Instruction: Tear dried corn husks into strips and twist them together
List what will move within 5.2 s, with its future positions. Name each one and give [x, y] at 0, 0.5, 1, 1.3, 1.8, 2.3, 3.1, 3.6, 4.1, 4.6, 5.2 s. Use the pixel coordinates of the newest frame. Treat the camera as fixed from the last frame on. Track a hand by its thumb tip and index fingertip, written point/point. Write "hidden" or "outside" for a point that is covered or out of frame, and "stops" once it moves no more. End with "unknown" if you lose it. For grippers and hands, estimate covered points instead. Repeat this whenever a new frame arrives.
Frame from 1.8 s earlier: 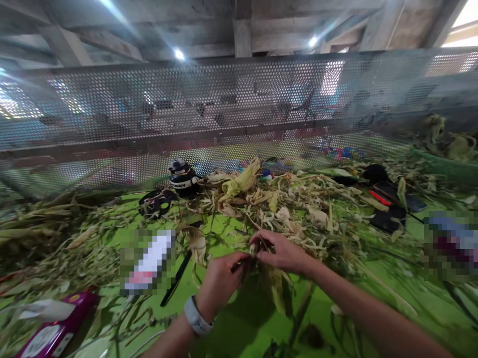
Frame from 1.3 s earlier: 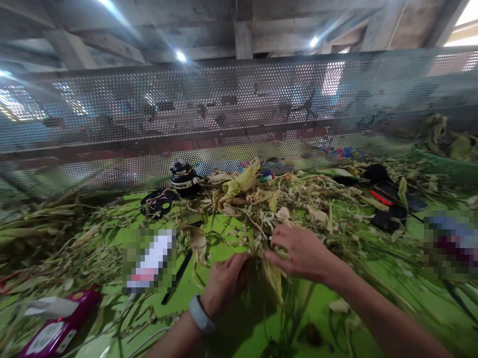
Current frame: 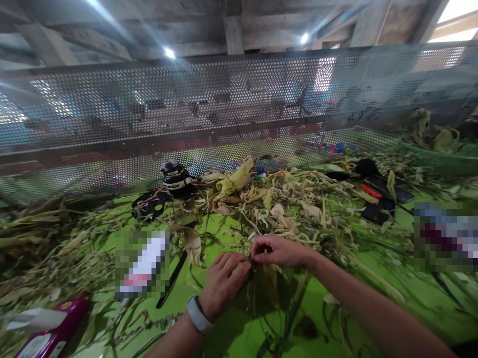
small twisted bundle of husk strips: [252, 260] [252, 260] [252, 260] [252, 259] [254, 257] [254, 256] [247, 249] [247, 250] [244, 245] [241, 248] [249, 252]
left hand: [248, 268]/[251, 268] [249, 267]/[252, 269] [249, 266]/[250, 268] [250, 271]/[258, 270] [251, 269]/[255, 268] [245, 261]/[248, 260] [240, 254]/[241, 255] [243, 255]/[239, 260] [237, 249]/[237, 252] [234, 244]/[233, 250] [248, 262]/[248, 266]
right hand: [251, 260]/[255, 259] [253, 264]/[257, 259] [254, 266]/[257, 260] [253, 258]/[259, 254] [259, 258]/[257, 257] [269, 262]/[267, 264] [257, 244]/[262, 249] [254, 249]/[263, 254] [250, 241]/[257, 248] [247, 248]/[254, 253] [250, 242]/[259, 247]

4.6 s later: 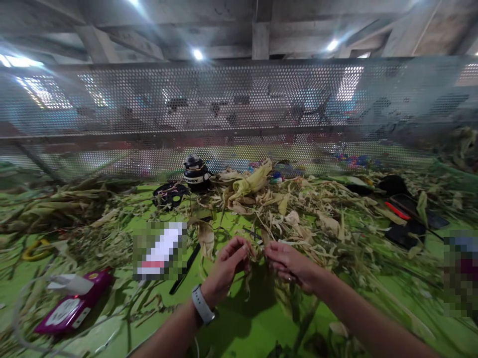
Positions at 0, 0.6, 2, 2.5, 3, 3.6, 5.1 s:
small twisted bundle of husk strips: [255, 251] [264, 256] [260, 273] [248, 250] [220, 231] [262, 288] [265, 291]
left hand: [251, 245]/[247, 251] [262, 265]/[261, 270] [267, 267]/[266, 267] [244, 248]/[249, 246] [216, 230]/[215, 220] [268, 283]/[270, 286] [271, 285]/[276, 290]
right hand: [262, 251]/[268, 257] [266, 246]/[274, 252] [260, 287]/[269, 289] [283, 297]/[269, 286] [326, 230]/[322, 231] [312, 183]/[316, 186] [310, 166]/[313, 172]

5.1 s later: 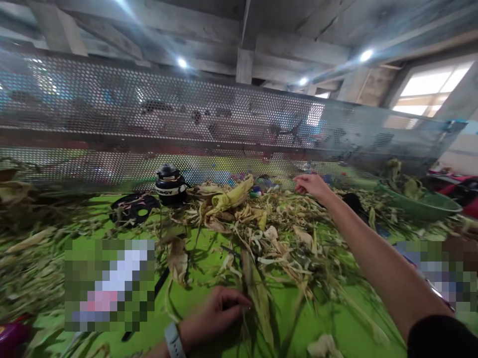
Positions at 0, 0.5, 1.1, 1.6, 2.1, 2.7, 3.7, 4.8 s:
tangle of pale husk strips: hidden hidden [300, 257] [301, 196] [263, 211] [233, 238] hidden hidden
left hand: [250, 309]/[255, 314] [248, 320]/[257, 304] [247, 281]/[252, 269] [297, 223]/[290, 207] [261, 215]/[260, 196] [239, 219]/[239, 221] unknown
right hand: [287, 182]/[289, 188] [299, 256]/[294, 256] [304, 253]/[296, 250] [310, 174]/[308, 173] [275, 196]/[277, 200] [252, 242]/[242, 255] [287, 228]/[290, 238] [281, 253]/[279, 253]

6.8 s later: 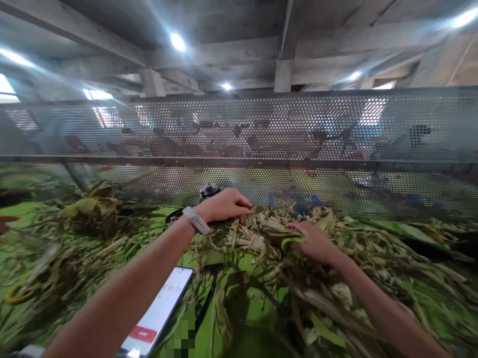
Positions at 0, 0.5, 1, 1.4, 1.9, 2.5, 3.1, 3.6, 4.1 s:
large yellow-green corn husk: [310, 229] [309, 242] stops
thin green husk strip: hidden [264, 206] [224, 228] [234, 228] [244, 215] [232, 246] [312, 335] [306, 342] outside
left hand: [252, 214]/[250, 219] [274, 200]/[263, 217] unknown
right hand: [297, 243]/[286, 228] [246, 248]/[243, 228] [238, 235]/[238, 228] [249, 222]/[253, 224] [258, 200]/[265, 201] [333, 321]/[323, 285] [314, 328]/[315, 332] [315, 331]/[318, 331] outside

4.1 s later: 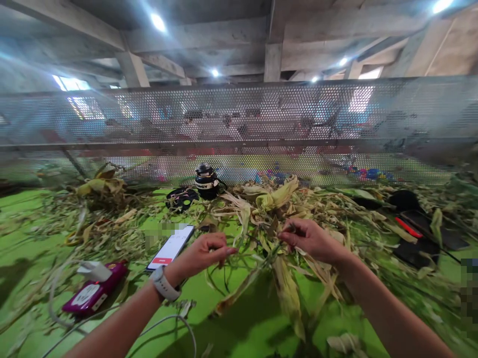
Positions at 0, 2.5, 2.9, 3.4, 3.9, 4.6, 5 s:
large yellow-green corn husk: [278, 196] [278, 196] [278, 196] [277, 195] [265, 203] [274, 198] [274, 198]
clump of green husk strips: hidden hidden hidden hidden hidden [385, 297] [403, 242]
left hand: [236, 247]/[223, 264] [251, 246]/[249, 246] [255, 238]/[250, 233] [258, 218]/[254, 225] unknown
right hand: [278, 235]/[285, 240] [318, 223]/[314, 222] [298, 221]/[300, 217] [279, 216]/[284, 220] [273, 191]/[274, 198] [392, 303]/[370, 267] [424, 233]/[425, 234]

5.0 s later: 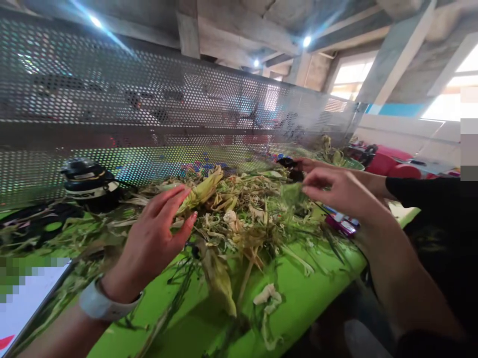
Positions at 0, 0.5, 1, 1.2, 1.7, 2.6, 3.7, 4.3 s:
large yellow-green corn husk: [202, 189] [202, 189] [202, 189] [202, 189] [202, 189] [179, 156] [192, 180] [189, 181]
clump of green husk strips: [293, 202] [144, 338] hidden hidden hidden hidden hidden hidden
long thin pale husk strip: hidden hidden hidden hidden hidden hidden [232, 198] [182, 132]
left hand: [195, 217]/[194, 192] [145, 337]/[166, 319] unknown
right hand: [302, 192]/[303, 193] [240, 198]/[228, 179] [224, 228]/[220, 225] [216, 223]/[215, 222] [201, 217]/[200, 217] [206, 192]/[212, 198] [232, 190]/[236, 194] [185, 47]/[168, 61]

